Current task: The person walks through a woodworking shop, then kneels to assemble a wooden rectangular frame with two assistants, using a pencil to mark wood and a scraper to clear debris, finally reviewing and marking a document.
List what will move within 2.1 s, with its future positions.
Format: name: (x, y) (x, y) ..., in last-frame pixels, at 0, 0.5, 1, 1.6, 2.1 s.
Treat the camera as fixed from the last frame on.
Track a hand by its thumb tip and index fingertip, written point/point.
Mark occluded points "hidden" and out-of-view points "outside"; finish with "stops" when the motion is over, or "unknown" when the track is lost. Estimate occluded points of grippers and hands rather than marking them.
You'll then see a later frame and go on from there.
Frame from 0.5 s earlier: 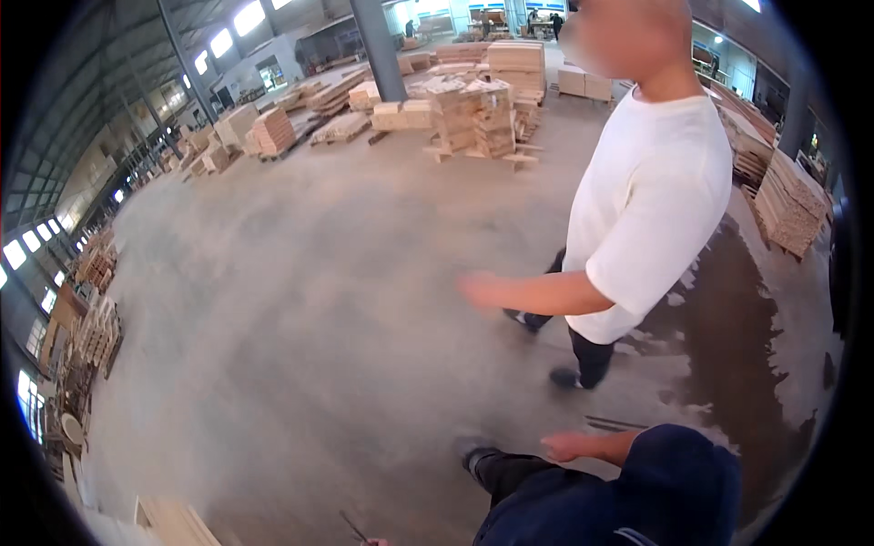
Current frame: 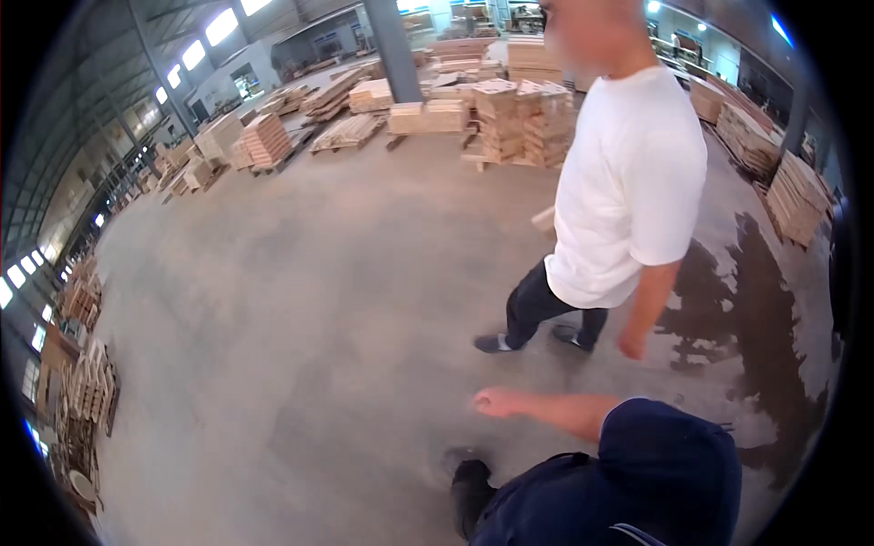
thin dark metal hand tool: (369, 526) (239, 399) (200, 343) (179, 307) (169, 288)
left hand: outside (251, 412)/(258, 421) (208, 352)/(213, 360) (182, 308)/(182, 311) (172, 285)/(172, 288)
right hand: (477, 409)/(472, 404) (401, 362)/(411, 365) (247, 265)/(250, 265) (231, 254)/(236, 255) (196, 236)/(199, 238)

